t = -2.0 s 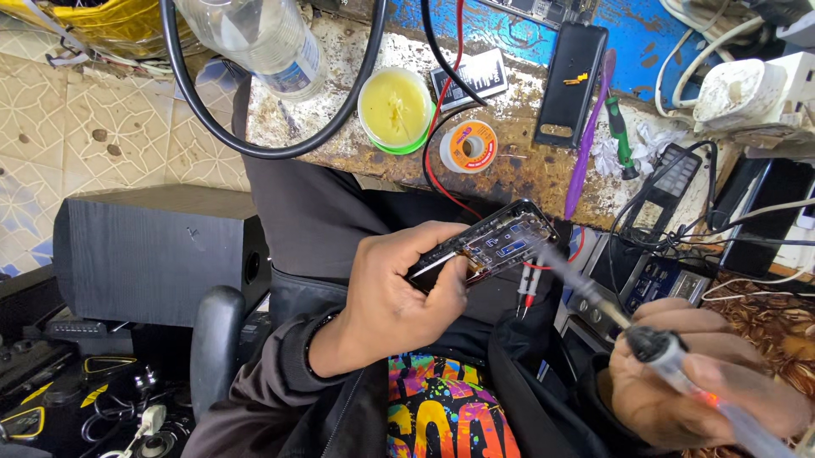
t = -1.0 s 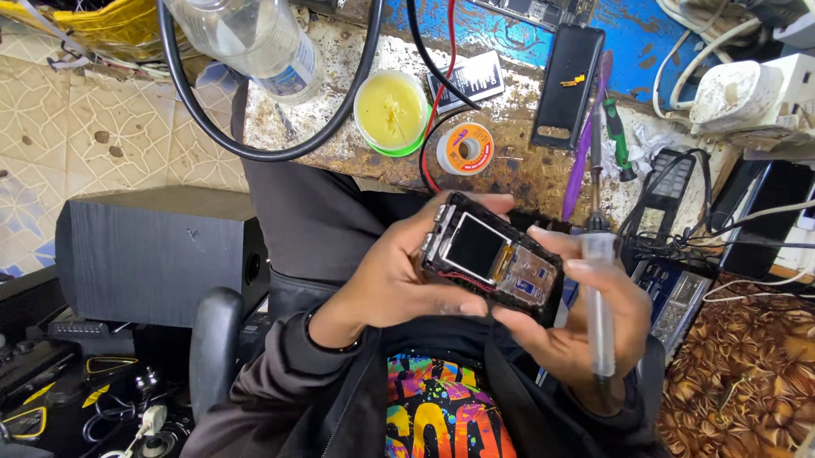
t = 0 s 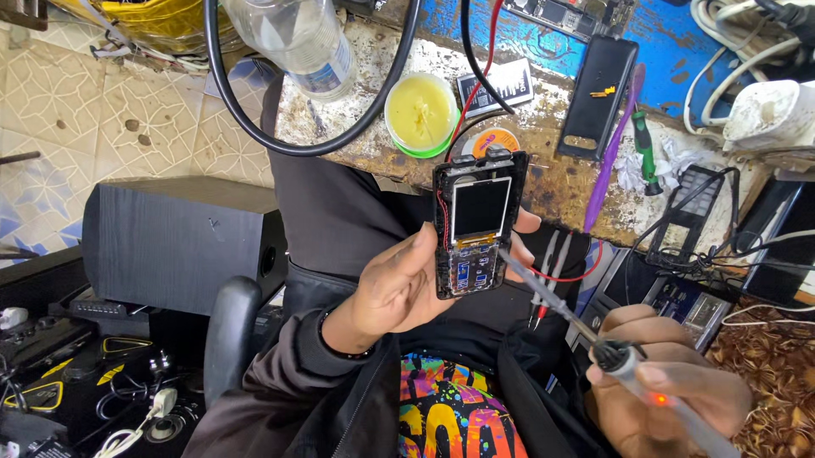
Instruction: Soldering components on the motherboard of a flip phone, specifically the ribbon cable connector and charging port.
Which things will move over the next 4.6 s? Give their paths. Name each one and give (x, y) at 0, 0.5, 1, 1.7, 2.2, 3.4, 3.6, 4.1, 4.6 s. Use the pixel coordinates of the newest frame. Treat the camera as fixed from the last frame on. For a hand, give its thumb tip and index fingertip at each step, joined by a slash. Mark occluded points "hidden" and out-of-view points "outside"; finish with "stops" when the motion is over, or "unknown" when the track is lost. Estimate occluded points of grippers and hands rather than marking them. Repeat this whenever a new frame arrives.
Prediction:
opened black mobile phone: (478, 224) (467, 219) (470, 221) (469, 223) (469, 223) (443, 199) stops
soldering iron with clear handle: (616, 358) (587, 353) (579, 347) (578, 348) (577, 351) (622, 304) (635, 297) (664, 262) (665, 265)
left hand: (429, 227)/(515, 218) (428, 232)/(496, 181) (429, 244)/(502, 192) (426, 249)/(502, 189) (423, 254)/(500, 193) (414, 217)/(457, 158) (414, 217)/(456, 156) stops
right hand: (668, 434)/(653, 376) (608, 405)/(590, 385) (602, 415)/(580, 381) (577, 384)/(572, 381) (574, 387)/(572, 381) (715, 398)/(681, 320) (781, 431)/(688, 307) outside/(699, 296) (778, 364)/(693, 292)

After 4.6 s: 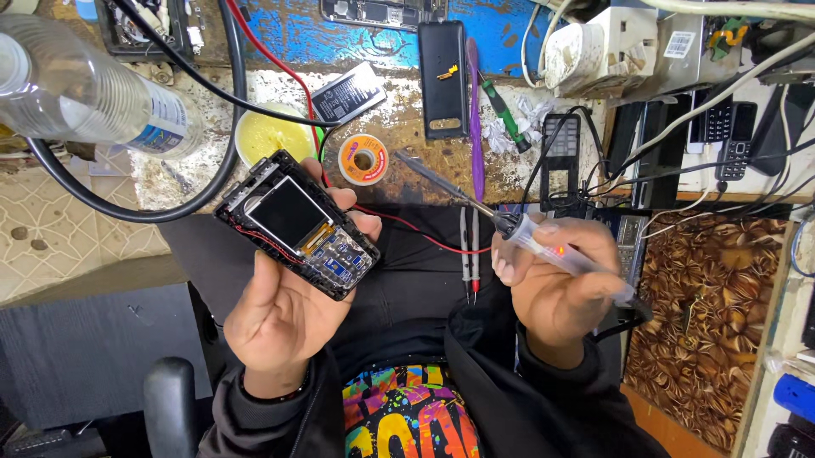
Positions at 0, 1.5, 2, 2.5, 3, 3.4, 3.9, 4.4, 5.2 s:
opened black mobile phone: (298, 226) (319, 233) (309, 237) (299, 241) (303, 242) stops
soldering iron with clear handle: (513, 225) (455, 318) (463, 304) (465, 304) (470, 305) (472, 305) (473, 307) (473, 311) (470, 315)
left hand: (268, 255)/(308, 177) (280, 263)/(346, 198) (268, 280)/(328, 182) (256, 294)/(321, 178) (264, 299)/(327, 191) (267, 294)/(328, 186) (266, 298)/(329, 188) stops
right hand: (613, 283)/(544, 241) (511, 360)/(482, 332) (533, 326)/(488, 306) (531, 327)/(493, 308) (538, 328)/(497, 308) (539, 329)/(498, 309) (542, 332)/(498, 312) (543, 335)/(497, 317) (540, 342)/(495, 322)

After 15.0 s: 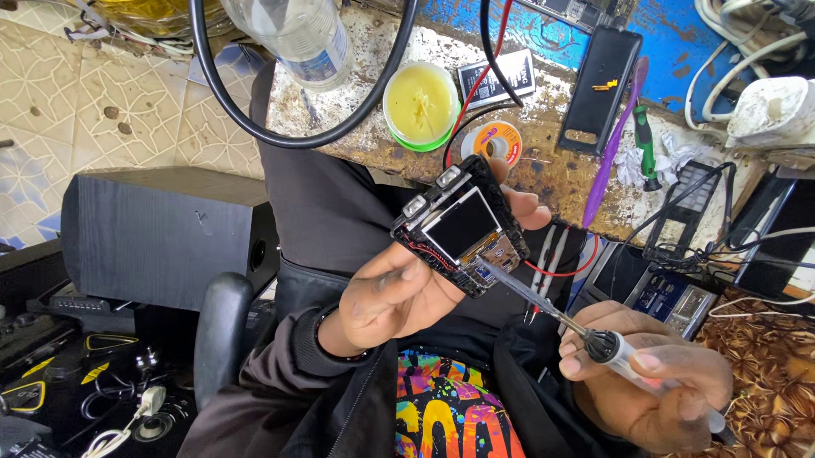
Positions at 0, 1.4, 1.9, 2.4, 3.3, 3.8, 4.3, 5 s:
left hand: (422, 262)/(495, 174) (420, 263)/(495, 175) (419, 266)/(495, 177) (421, 267)/(499, 180) (420, 269)/(501, 185) (420, 271)/(501, 190) (420, 269)/(501, 192) (420, 266)/(498, 179)
right hand: (690, 408)/(637, 361) (692, 407)/(640, 362) (698, 411)/(645, 368) (697, 413)/(648, 366) (704, 413)/(652, 366) (707, 412)/(654, 364) (712, 410)/(661, 365) (707, 416)/(652, 370)

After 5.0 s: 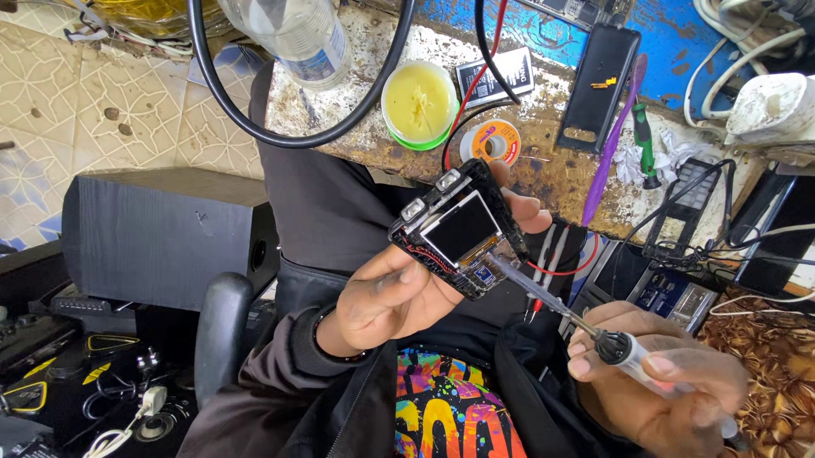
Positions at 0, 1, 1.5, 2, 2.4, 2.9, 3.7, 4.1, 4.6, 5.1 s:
soldering iron with clear handle: (615, 349) (604, 353) (602, 352) (600, 353) (601, 353) (601, 353) (600, 354) (600, 354) (600, 354) (644, 374)
right hand: (708, 412)/(652, 367) (695, 410)/(637, 369) (693, 411)/(634, 367) (693, 409)/(635, 369) (694, 415)/(635, 370) (694, 411)/(638, 372) (694, 413)/(636, 369) (695, 414)/(634, 371) (693, 407)/(634, 372) (734, 430)/(679, 387)

